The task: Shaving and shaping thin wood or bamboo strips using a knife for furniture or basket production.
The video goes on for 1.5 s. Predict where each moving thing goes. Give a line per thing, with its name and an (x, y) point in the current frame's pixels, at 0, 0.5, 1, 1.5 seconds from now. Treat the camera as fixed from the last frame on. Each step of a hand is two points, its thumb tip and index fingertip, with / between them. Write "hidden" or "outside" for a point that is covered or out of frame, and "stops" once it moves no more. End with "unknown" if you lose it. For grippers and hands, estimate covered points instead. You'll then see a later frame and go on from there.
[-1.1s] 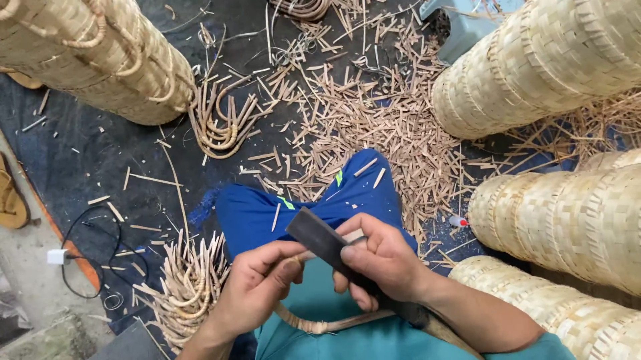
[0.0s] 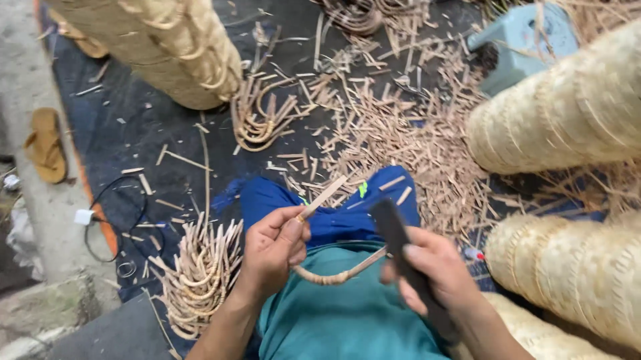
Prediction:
dark broad-bladed knife: (416, 275) (414, 269) (394, 286) (439, 270)
curved rattan handle strip: (325, 279) (308, 213) (296, 222) (253, 221)
left hand: (295, 222)/(309, 212) (363, 263)/(367, 243) (350, 275)/(352, 257) (301, 276)/(306, 260)
right hand: (414, 247)/(390, 236) (417, 238)/(403, 243) (389, 257)/(371, 257) (429, 238)/(412, 227)

